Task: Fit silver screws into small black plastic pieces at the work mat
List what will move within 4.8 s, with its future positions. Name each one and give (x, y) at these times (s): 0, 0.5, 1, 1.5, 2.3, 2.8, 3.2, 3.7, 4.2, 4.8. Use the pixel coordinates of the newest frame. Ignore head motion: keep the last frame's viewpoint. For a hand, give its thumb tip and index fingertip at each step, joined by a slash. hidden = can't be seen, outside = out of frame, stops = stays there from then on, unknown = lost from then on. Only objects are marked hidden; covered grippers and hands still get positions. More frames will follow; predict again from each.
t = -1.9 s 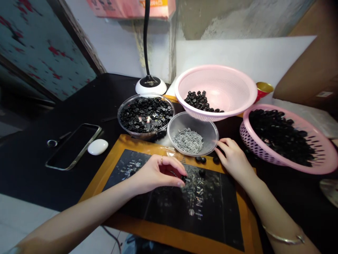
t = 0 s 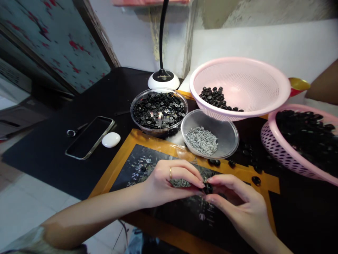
black plastic cap: (209, 188) (209, 189) (210, 188) (208, 187) (206, 190) (207, 193) (202, 192) (200, 191) (216, 179) (232, 166)
small black plastic disc: (143, 169) (143, 169) (143, 169) (143, 169) (143, 169) (143, 169) (143, 169) (143, 169) (161, 169) (187, 170)
left hand: (201, 196)/(206, 191) (201, 196)/(205, 191) (201, 194)/(206, 191) (201, 193)/(204, 190) (201, 197)/(202, 199) (206, 205)/(214, 187) (213, 209)/(222, 179) (211, 211)/(226, 177) (146, 167)/(152, 161) (186, 173)/(191, 170)
right hand: (205, 197)/(209, 183) (206, 197)/(209, 184) (207, 197)/(210, 186) (205, 193)/(208, 184) (205, 191)/(193, 188) (208, 189)/(197, 186) (203, 192)/(195, 190) (201, 193)/(194, 181) (217, 169)/(215, 160) (197, 184)/(191, 186)

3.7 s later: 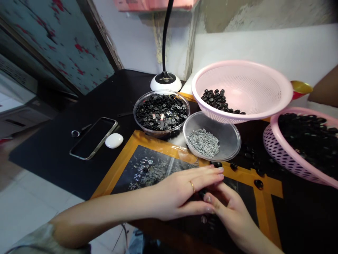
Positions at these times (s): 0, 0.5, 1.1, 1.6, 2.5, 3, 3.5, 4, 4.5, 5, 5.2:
black plastic cap: (202, 193) (218, 181) (234, 169) (234, 169) (234, 169) (234, 169) hidden hidden hidden hidden hidden
small black plastic disc: (145, 170) (163, 171) (189, 172) (198, 178) (198, 181) (199, 187) (200, 178) (200, 174) (201, 177) (202, 180) (201, 183)
black plastic cap: hidden hidden hidden hidden hidden hidden hidden hidden (221, 177) (210, 181) (208, 183)
left hand: (213, 213)/(228, 179) (148, 168)/(154, 163) (188, 175)/(193, 172) (194, 181)/(201, 176) (198, 186)/(210, 180) (199, 194)/(203, 187) (199, 187)/(201, 178) (198, 182)/(200, 172) (201, 185)/(202, 174) (201, 187)/(204, 178) (202, 189)/(204, 181)
right hand: (202, 195)/(196, 183) (219, 172)/(216, 162) (199, 186)/(192, 187) (210, 186)/(210, 186) (207, 187)/(206, 189) (205, 191)/(204, 194) (217, 175)/(215, 175) (238, 154)/(238, 150) (218, 183)/(219, 174) (210, 187)/(209, 177) (209, 189)/(207, 179)

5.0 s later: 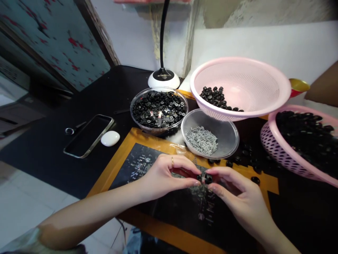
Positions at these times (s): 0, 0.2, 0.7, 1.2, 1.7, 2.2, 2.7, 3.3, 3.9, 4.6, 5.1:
black plastic cap: (208, 179) (206, 181) (206, 183) (204, 184) (205, 191) (205, 195) (201, 203) (227, 166) stops
small black plastic disc: hidden hidden hidden hidden hidden hidden (152, 183) (175, 179) (196, 175) (187, 153) (191, 161)
left hand: (199, 185)/(202, 176) (200, 187)/(202, 178) (201, 192)/(205, 183) (200, 191)/(201, 186) (198, 199)/(202, 197) (201, 199)/(204, 198) (216, 228)/(229, 193) (151, 189)/(156, 179) (193, 180)/(201, 173) (197, 172)/(196, 169) (180, 154)/(184, 150)
right hand: (208, 184)/(207, 175) (207, 186)/(205, 177) (206, 188)/(204, 180) (205, 188)/(204, 180) (205, 195)/(194, 193) (204, 201)/(200, 200) (203, 208)/(192, 198) (226, 169)/(224, 161) (192, 185)/(186, 183) (201, 185)/(201, 188) (206, 177)/(199, 169)

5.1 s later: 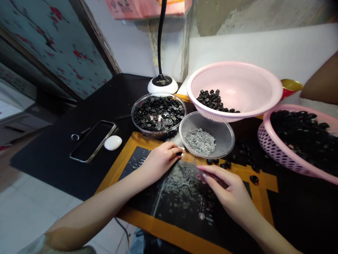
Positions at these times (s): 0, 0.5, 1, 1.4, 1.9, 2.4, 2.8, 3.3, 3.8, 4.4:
small black plastic disc: (189, 162) (193, 172) (196, 181) (195, 176) (196, 171) (193, 171) (197, 175) (196, 185) (195, 178) hidden
small silver screw: hidden (206, 173) (200, 179) (210, 171) (223, 164) (211, 176) (208, 177) (204, 181) (205, 177) hidden
left hand: (180, 156)/(184, 152) (196, 181)/(198, 169) (198, 195)/(196, 180) (197, 187)/(198, 175) (194, 178)/(198, 168) (195, 182)/(190, 174) (198, 187)/(197, 171) (201, 202)/(202, 184) (200, 192)/(202, 177) (188, 170)/(193, 165)
right hand: (204, 176)/(198, 169) (209, 175)/(207, 174) (204, 183)/(202, 182) (212, 175)/(211, 173) (227, 164)/(225, 163) (212, 180)/(213, 179) (211, 182)/(211, 181) (207, 184)/(209, 185) (206, 181)/(205, 181) (197, 191)/(195, 190)

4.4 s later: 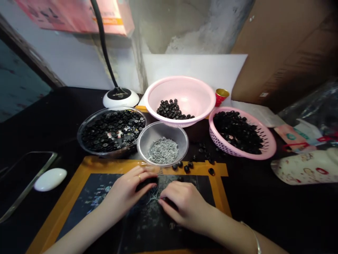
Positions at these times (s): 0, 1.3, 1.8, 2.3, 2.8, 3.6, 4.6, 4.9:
handful of black plastic pieces: (185, 167) (185, 167) (185, 167) (182, 168) (181, 169) (179, 170) (169, 195) (166, 196)
left hand: (154, 184)/(158, 177) (174, 176)/(177, 170) (142, 174)/(150, 173) (122, 148)/(131, 152) (128, 151)/(136, 155) (129, 152)/(138, 155) stops
right hand: (162, 204)/(161, 204) (156, 213)/(158, 209) (202, 160)/(191, 152) (184, 173)/(181, 152) (181, 165)/(178, 159) (180, 170)/(178, 164) (163, 201)/(167, 184) (163, 198)/(164, 186)

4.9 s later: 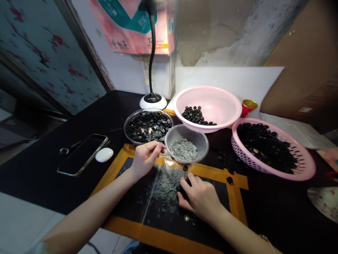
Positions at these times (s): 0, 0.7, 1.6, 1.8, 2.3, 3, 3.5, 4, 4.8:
left hand: (161, 145)/(166, 150) (161, 146)/(166, 149) (170, 158)/(168, 151) (169, 157)/(164, 150) (168, 156)/(165, 149) (169, 157)/(166, 151) (170, 159)/(170, 152) (156, 122)/(155, 119) (165, 131)/(162, 123)
right hand: (181, 191)/(182, 181) (179, 189)/(184, 189) unknown

